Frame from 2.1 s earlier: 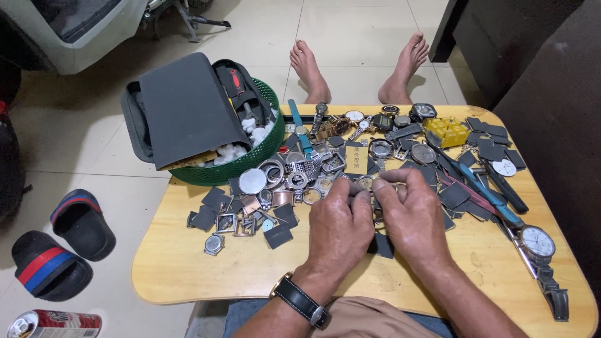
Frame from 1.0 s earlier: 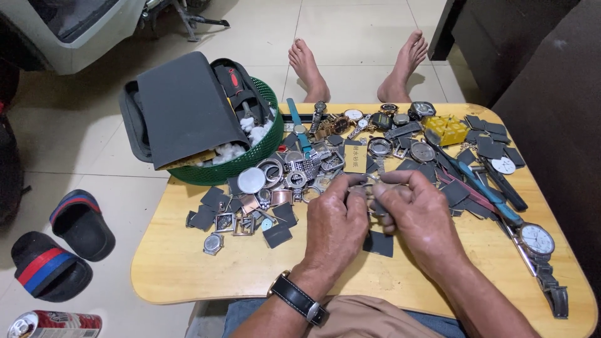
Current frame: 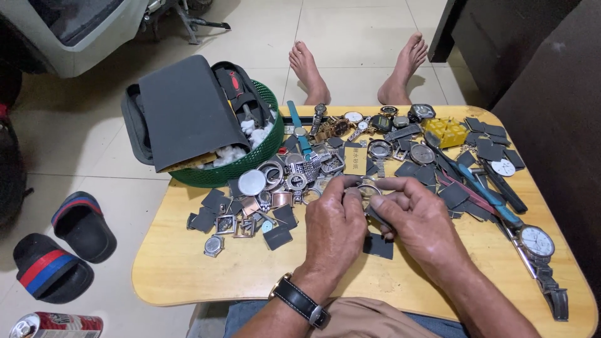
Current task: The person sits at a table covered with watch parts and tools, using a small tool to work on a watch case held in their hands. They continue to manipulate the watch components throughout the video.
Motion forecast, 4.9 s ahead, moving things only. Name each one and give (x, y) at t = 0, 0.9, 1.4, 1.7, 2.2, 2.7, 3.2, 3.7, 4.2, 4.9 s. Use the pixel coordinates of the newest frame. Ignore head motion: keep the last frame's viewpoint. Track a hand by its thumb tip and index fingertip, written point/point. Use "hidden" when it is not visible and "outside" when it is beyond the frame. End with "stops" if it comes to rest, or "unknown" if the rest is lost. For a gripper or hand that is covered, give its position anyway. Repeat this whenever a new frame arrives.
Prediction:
small dark gray sandpaper piece: (377, 213) (382, 196) (379, 204) (379, 195) (377, 206) (374, 215) (379, 202) (385, 192) (372, 210) (384, 201)
left hand: (351, 195)/(360, 183) (359, 194)/(370, 185) (357, 195)/(369, 190) (361, 198)/(371, 193) (354, 197)/(367, 193) (354, 199)/(360, 180) (360, 200)/(369, 184) (358, 197)/(371, 183) (353, 198)/(364, 180) (353, 197)/(368, 187)
right hand: (377, 205)/(376, 186) (390, 185)/(390, 179) (384, 192)/(388, 177) (382, 184)/(387, 175) (380, 194)/(383, 185) (374, 202)/(383, 185) (381, 189)/(389, 176) (394, 181)/(395, 173) (375, 194)/(385, 177) (385, 183)/(383, 173)

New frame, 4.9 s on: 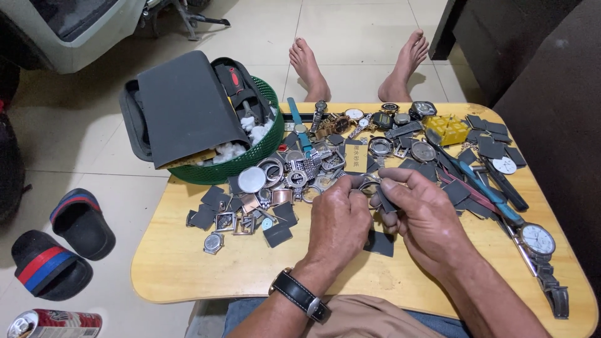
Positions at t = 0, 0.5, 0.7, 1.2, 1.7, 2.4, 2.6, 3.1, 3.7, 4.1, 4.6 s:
round silver watch case: (368, 192) (369, 191) (369, 192) (369, 193) (375, 195) (370, 192) (372, 194) (376, 198) (377, 197) (379, 197) (374, 196)
small dark gray sandpaper piece: (385, 198) (376, 202) (383, 199) (385, 198) (387, 191) (378, 211) (384, 194) (384, 192) (388, 187) (384, 186) (386, 193)
right hand: (386, 180)/(384, 171) (379, 187)/(385, 178) (384, 182)/(386, 173) (385, 180)/(386, 172) (389, 175)/(387, 172) (378, 193)/(390, 180) (388, 181)/(395, 175) (385, 177)/(390, 171) (390, 172)/(391, 170) (385, 170)/(386, 169) (386, 179)/(390, 170)

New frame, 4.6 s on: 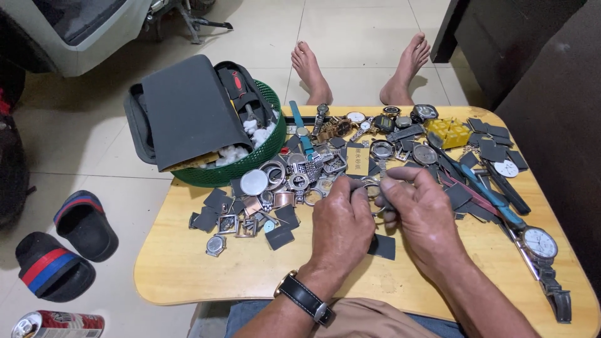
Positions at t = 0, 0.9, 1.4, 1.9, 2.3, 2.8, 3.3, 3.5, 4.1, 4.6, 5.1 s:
small dark gray sandpaper piece: (385, 195) (385, 204) (385, 188) (386, 195) (383, 200) (379, 203) (401, 184) (390, 187) (387, 187) (382, 191) (383, 193)
left hand: (358, 193)/(366, 192) (359, 190)/(364, 193) (370, 194)/(372, 197) (360, 190)/(360, 196) (359, 192)/(357, 186) (355, 192)/(359, 187) (364, 192)/(366, 191) (363, 192)/(369, 189) (374, 202)/(377, 196) (369, 198)/(377, 204) (367, 198)/(379, 205)
right hand: (385, 181)/(389, 172) (387, 188)/(391, 179) (386, 174)/(389, 174) (386, 184)/(389, 174) (382, 190)/(391, 174) (379, 190)/(385, 176) (408, 182)/(412, 170) (390, 176)/(392, 169) (388, 175)/(390, 171) (386, 179)/(387, 174) (391, 181)/(393, 178)

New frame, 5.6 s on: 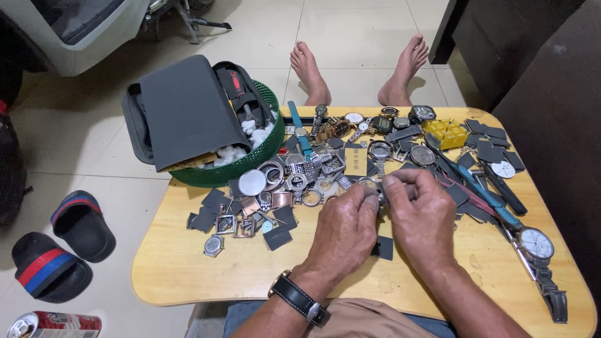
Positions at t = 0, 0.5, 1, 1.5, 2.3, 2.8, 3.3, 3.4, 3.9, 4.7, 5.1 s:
small dark gray sandpaper piece: (385, 192) (385, 190) (379, 191) (377, 196) (381, 193) (384, 196) (383, 196) (382, 196) (375, 200) (377, 195) (383, 192)
left hand: (369, 197)/(381, 202) (369, 197)/(381, 204) (373, 199)/(372, 211) (366, 196)/(375, 205) (374, 196)/(380, 200) (371, 205)/(374, 199) (368, 206)/(381, 197) (369, 204)/(381, 198) (364, 208)/(361, 182) (364, 203)/(374, 196) (362, 201)/(372, 197)
right hand: (393, 179)/(394, 176) (394, 177)/(393, 176) (383, 186)/(386, 181) (382, 189)/(383, 187) (388, 179)/(389, 178) (388, 186)/(395, 176) (387, 189)/(397, 173) (386, 191)/(393, 177) (380, 196)/(387, 182) (380, 179)/(385, 176) (392, 175)/(388, 172)

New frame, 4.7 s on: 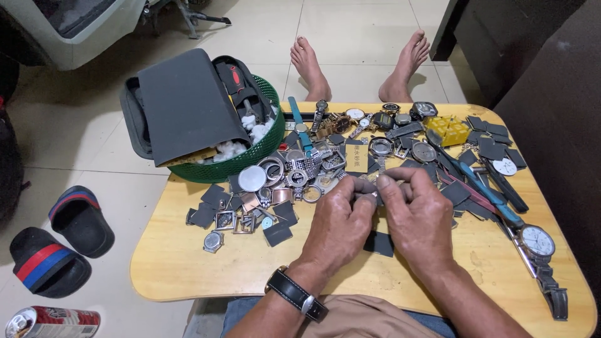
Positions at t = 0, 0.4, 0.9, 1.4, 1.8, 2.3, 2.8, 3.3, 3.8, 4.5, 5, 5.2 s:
small dark gray sandpaper piece: (379, 192) (386, 190) (385, 190) (395, 183) (387, 186) (378, 195) (383, 193) stops
left hand: (366, 200)/(376, 194) (364, 198)/(375, 195) (367, 198)/(385, 196) (377, 201)/(389, 200) (371, 196)/(384, 201) (364, 196)/(378, 208) stops
right hand: (383, 176)/(388, 174) (395, 173)/(391, 170) (393, 178)/(391, 175) (401, 175)/(401, 167) (395, 173)/(393, 172) (381, 179)/(374, 179) (394, 174)/(383, 180) (395, 176)/(384, 183) (397, 175)/(388, 183) (394, 177)/(384, 185) stops

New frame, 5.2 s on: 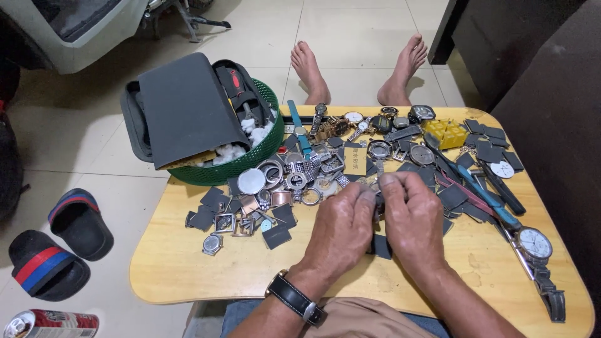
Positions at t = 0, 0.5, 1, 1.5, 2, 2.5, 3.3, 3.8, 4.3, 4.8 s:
right hand: (391, 179)/(379, 186) (392, 177)/(380, 186) (381, 177)/(373, 181) (381, 181)/(377, 178) (390, 173)/(382, 171) (382, 180)/(373, 175) (393, 176)/(385, 170) (387, 176)/(377, 173) (389, 181)/(378, 179) (383, 184)/(373, 181)

